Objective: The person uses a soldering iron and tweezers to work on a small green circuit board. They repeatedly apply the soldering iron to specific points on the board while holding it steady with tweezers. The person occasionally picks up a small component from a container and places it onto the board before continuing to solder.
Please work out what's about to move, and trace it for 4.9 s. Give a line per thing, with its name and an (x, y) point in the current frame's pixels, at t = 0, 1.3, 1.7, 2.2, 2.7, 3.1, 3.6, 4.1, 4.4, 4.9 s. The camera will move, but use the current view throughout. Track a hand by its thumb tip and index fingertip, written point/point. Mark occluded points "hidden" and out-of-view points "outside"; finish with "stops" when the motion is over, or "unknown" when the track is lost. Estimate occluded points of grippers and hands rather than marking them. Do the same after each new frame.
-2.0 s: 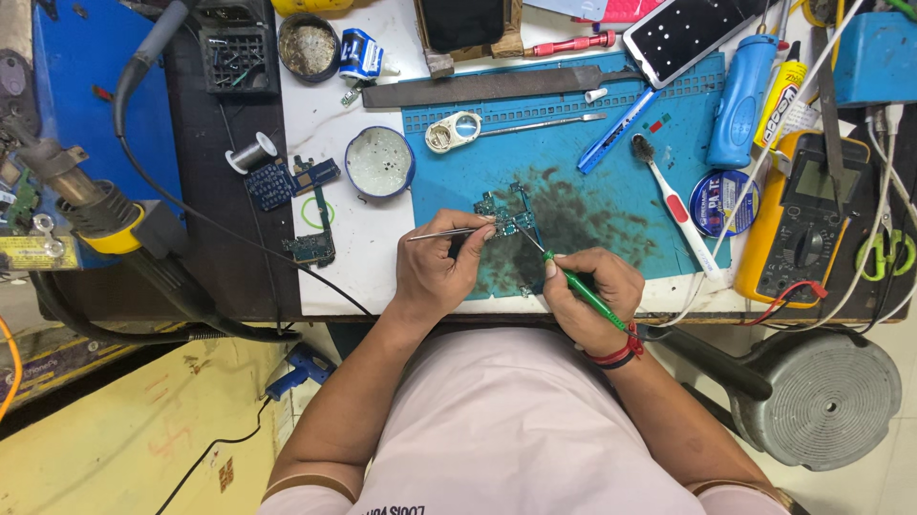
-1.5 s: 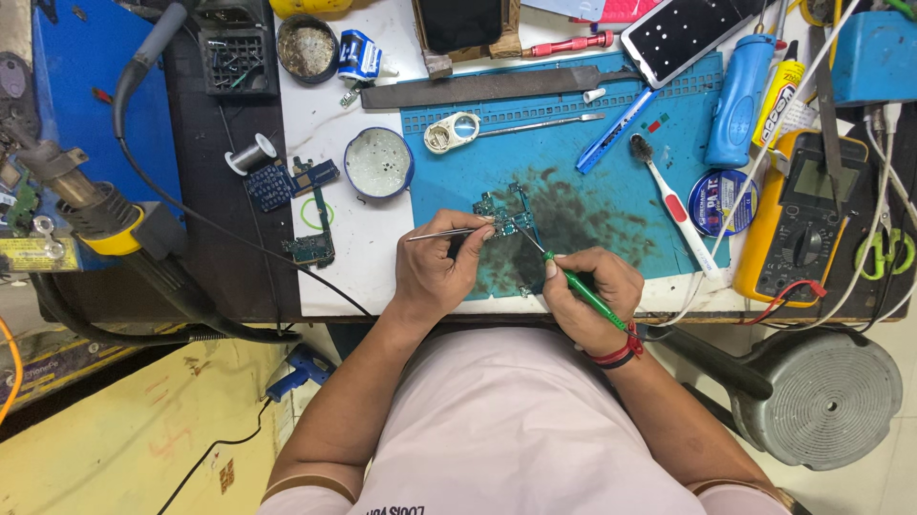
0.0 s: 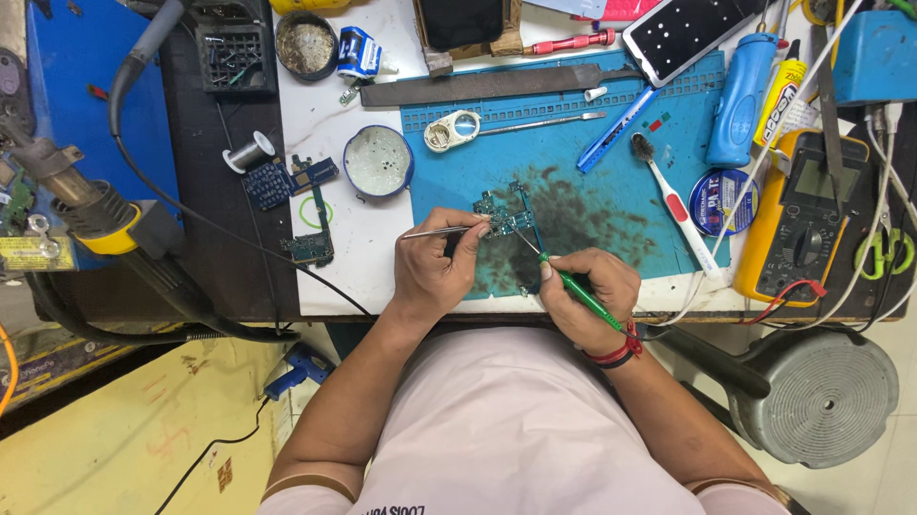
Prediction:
green soldering iron: (572, 285) (582, 282) (572, 270) (549, 256) (539, 236) (550, 228) (565, 219) (570, 282) stops
metal tweezers: (437, 232) (404, 232) hidden hidden hidden (334, 406) (397, 311) (424, 234) (436, 239) (438, 242)
left hand: (486, 225)/(476, 221) (438, 228)/(455, 237) outside outside outside (388, 388)/(432, 373) (436, 285)/(428, 258) (469, 223)/(472, 212) (478, 228)/(479, 216) (479, 230)/(480, 218)
right hand: (549, 264)/(557, 265) (558, 259)/(566, 257) (552, 254)/(558, 242) (516, 260)/(535, 223) (528, 226)/(518, 198) (528, 215)/(531, 192) (549, 208)/(552, 187) (547, 262)/(561, 259) (547, 265)/(560, 266) (544, 266)/(555, 267)

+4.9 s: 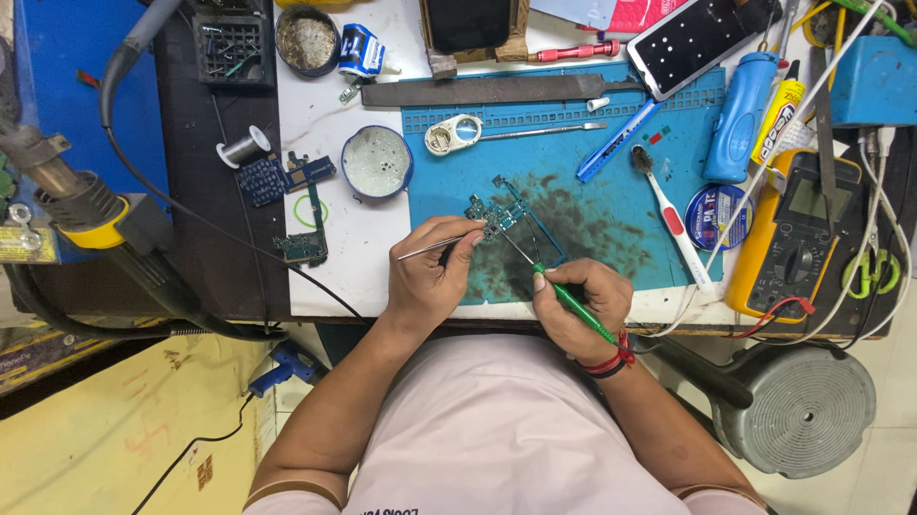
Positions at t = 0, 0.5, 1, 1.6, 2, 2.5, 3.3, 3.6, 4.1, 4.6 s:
green soldering iron: (563, 293) (559, 296) (557, 297) (552, 298) (551, 297) (549, 299) (546, 300) (549, 303) (538, 305) (566, 321)
metal tweezers: (436, 246) (436, 247) (436, 246) (435, 248) (436, 247) (436, 247) (434, 247) (436, 245) (428, 261) (418, 259)
right hand: (542, 274)/(553, 275) (540, 276)/(551, 277) (536, 278)/(547, 280) (531, 283)/(544, 283) (530, 284)/(543, 284) (530, 285)/(543, 285) (525, 285)/(538, 285) (527, 286)/(536, 285) (519, 293)/(531, 295) (547, 303)/(558, 307)

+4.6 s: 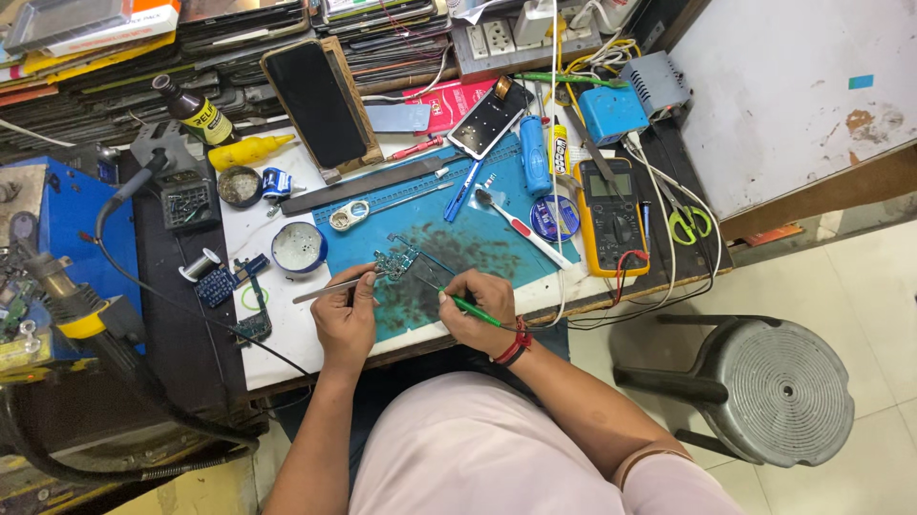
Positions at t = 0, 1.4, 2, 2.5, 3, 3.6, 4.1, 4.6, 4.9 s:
green soldering iron: (463, 303) (466, 286) (456, 293) (454, 292) stops
metal tweezers: (332, 289) (350, 299) stops
right hand: (443, 295)/(452, 294) (444, 278)/(449, 273) (436, 285)/(442, 282) (432, 285)/(438, 283) stops

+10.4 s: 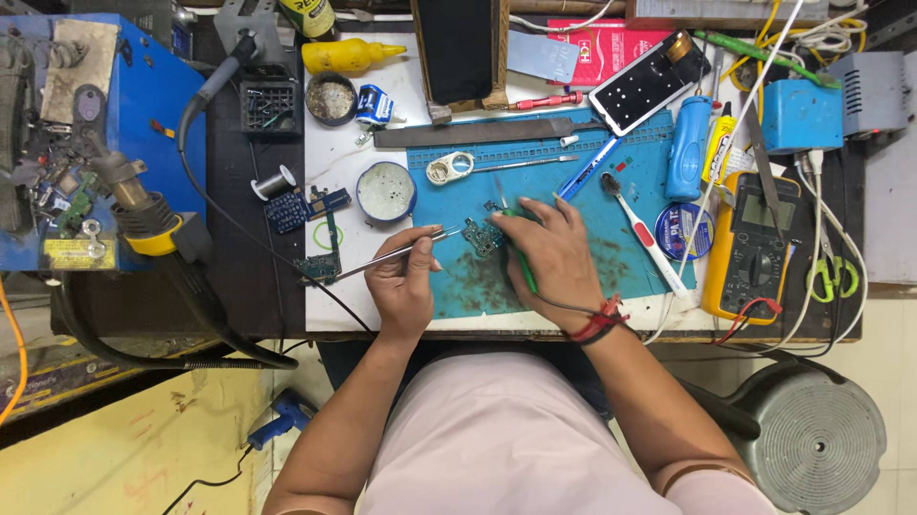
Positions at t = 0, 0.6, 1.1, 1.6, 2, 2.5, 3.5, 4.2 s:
green soldering iron: (520, 252) (509, 242) (531, 256) (554, 292) stops
metal tweezers: (400, 252) (389, 262) (418, 256) (439, 256) stops
left hand: (428, 239)/(431, 227) (419, 245)/(421, 233) (457, 249)/(458, 239) (473, 248)/(470, 240) stops
right hand: (515, 254)/(502, 218) (499, 267)/(491, 210) (501, 263)/(511, 224) (531, 280)/(535, 268) (527, 280)/(532, 275) stops

